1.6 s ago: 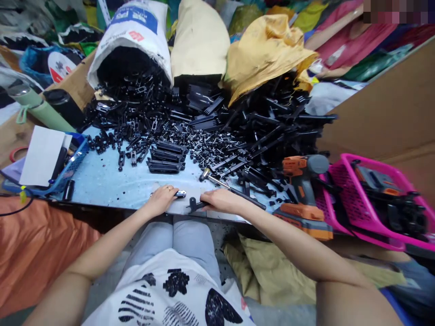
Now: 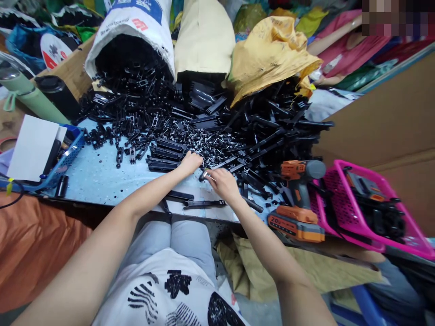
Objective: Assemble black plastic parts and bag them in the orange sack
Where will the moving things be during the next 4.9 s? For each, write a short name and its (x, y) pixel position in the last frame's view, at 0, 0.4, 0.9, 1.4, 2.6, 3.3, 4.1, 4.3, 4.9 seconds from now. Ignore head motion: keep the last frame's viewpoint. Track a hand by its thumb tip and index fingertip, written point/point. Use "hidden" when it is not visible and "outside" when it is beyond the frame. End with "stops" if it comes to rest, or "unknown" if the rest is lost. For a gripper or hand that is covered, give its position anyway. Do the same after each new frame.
black plastic channel piece: (177, 196) (177, 196) (177, 196) (176, 196) (181, 198) (178, 202) (180, 265) (179, 228) hidden
long black plastic bar: (205, 204) (205, 204) (205, 204) (197, 204) (203, 201) (201, 204) (197, 279) (188, 231) hidden
left hand: (200, 160)/(200, 162) (165, 177)/(169, 175) (159, 190)/(163, 193) (163, 195)/(160, 189) (189, 208)/(187, 196) (184, 216)/(185, 198) (161, 264)/(184, 253) (166, 240)/(177, 203) (174, 176)/(171, 157)
right hand: (207, 177)/(206, 171) (206, 156)/(206, 154) (193, 193)/(197, 194) (195, 206)/(191, 195) (196, 207)/(193, 193) (200, 208)/(206, 197) (163, 243)/(156, 224) (164, 193)/(163, 181) (209, 113)/(206, 112)

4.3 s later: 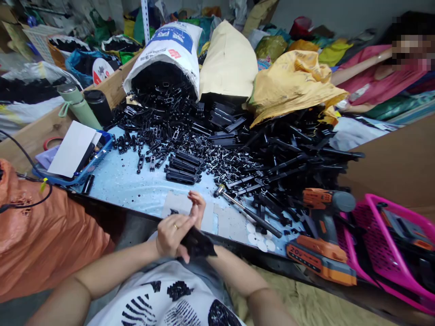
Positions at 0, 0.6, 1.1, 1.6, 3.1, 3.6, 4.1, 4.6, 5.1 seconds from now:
black plastic channel piece: hidden hidden (227, 134) (213, 195) (203, 216) (201, 216) (198, 208) (201, 210) (197, 204)
small black plastic clip: hidden hidden (143, 158) (166, 183) (172, 184) (191, 206) (194, 203) (198, 205) (194, 199)
left hand: (185, 253)/(195, 217) (191, 189)/(190, 170) (145, 161)/(139, 159) (171, 183)/(171, 180) (178, 188)/(180, 177) (190, 210)/(192, 199) (192, 211)/(195, 196) (194, 209)/(200, 196) (190, 204)/(195, 194)
right hand: (180, 205)/(180, 193) (229, 132)/(226, 131) (233, 126)/(231, 125) (211, 196)/(204, 185) (197, 209)/(193, 197) (198, 206)/(194, 194) (199, 209)/(197, 192) (198, 215)/(204, 192) (192, 210)/(196, 191)

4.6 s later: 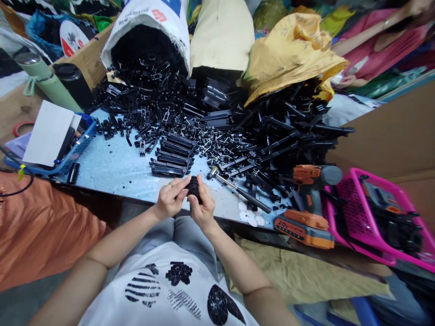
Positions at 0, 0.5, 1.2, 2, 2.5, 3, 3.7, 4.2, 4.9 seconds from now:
small hammer with black handle: (239, 190) (239, 190) (239, 190) (239, 190) (239, 190) (239, 190) (236, 187) (208, 210) (228, 190)
black plastic channel piece: (194, 189) (190, 184) (175, 188) (173, 188) (169, 188) (168, 189) (168, 184) (168, 184) (165, 190)
long black plastic bar: hidden hidden (236, 163) (202, 192) (193, 200) (193, 198) (197, 190) (199, 193) (192, 195)
left hand: (186, 188)/(192, 174) (182, 183)/(187, 174) (184, 189)/(188, 179) (183, 192)/(186, 184) (188, 207)/(186, 187) (190, 206)/(188, 188) (221, 223)/(219, 195) (215, 219)/(217, 197) (185, 202)/(183, 186)
right hand: (191, 193)/(196, 170) (185, 190)/(189, 171) (225, 164)/(224, 157) (203, 200)/(199, 194) (194, 204)/(197, 199) (196, 203)/(200, 199) (238, 190)/(241, 191) (207, 210)/(208, 211) (194, 199)/(199, 194)

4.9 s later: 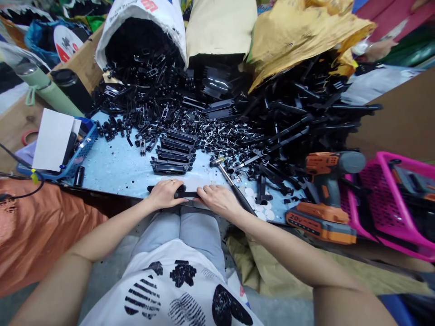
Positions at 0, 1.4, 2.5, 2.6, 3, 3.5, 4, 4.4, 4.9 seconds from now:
black plastic channel piece: (167, 190) (181, 189) (181, 189) (179, 188) (180, 189) (178, 190) (182, 191) (183, 194) (185, 258)
long black plastic bar: (194, 194) (207, 198) (207, 198) (207, 198) (206, 200) (210, 200) (210, 199) (206, 198) (206, 268)
left hand: (187, 201)/(184, 185) (213, 155)/(214, 157) (165, 181)/(162, 177) (165, 181)/(162, 178) (167, 195)/(158, 203) (172, 197)/(167, 202) (194, 203)/(192, 190) (190, 207)/(191, 188) (166, 239)/(173, 236)
right hand: (196, 198)/(201, 192) (232, 163)/(231, 162) (203, 182)/(200, 180) (200, 186)/(197, 185) (196, 199)/(191, 190) (164, 191)/(160, 182) (198, 202)/(195, 189) (201, 201)/(198, 188) (210, 266)/(209, 250)

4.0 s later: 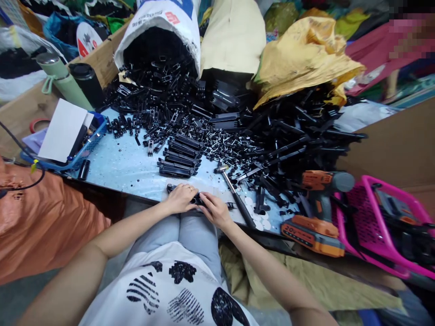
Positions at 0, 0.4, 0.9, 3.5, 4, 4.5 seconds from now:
orange and grey cordless drill: (321, 210) (321, 210) (321, 210) (187, 117) (181, 131) (171, 147)
black plastic channel piece: (186, 194) (186, 197) (192, 259) hidden hidden hidden
long black plastic bar: (215, 204) (210, 203) (216, 269) hidden hidden hidden
left hand: (199, 206)/(197, 194) (195, 210)/(197, 191) (185, 237)/(186, 236) (202, 164)/(195, 149) (196, 185)/(189, 166) (195, 186)/(187, 165)
right hand: (203, 206)/(202, 193) (205, 205)/(204, 192) (228, 266)/(221, 252) (176, 134)/(178, 131) (173, 147)/(173, 145) (165, 161)/(167, 159)

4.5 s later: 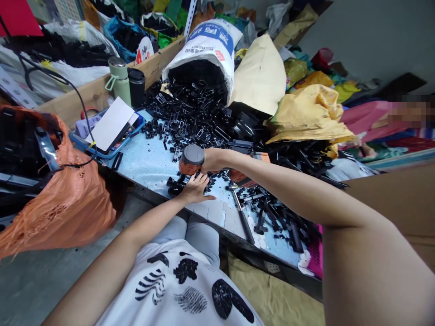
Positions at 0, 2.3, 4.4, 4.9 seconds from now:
orange and grey cordless drill: (217, 165) (269, 175) (324, 232) (317, 242)
bunch of assembled black plastic parts: (185, 183) (185, 183) (185, 183) (195, 175)
left hand: (215, 198)/(209, 178) (204, 176)/(205, 166) (202, 198)/(202, 196) (186, 185)/(184, 179)
right hand: (204, 173)/(203, 171) (241, 179)/(237, 174) (302, 211)/(304, 214) unknown

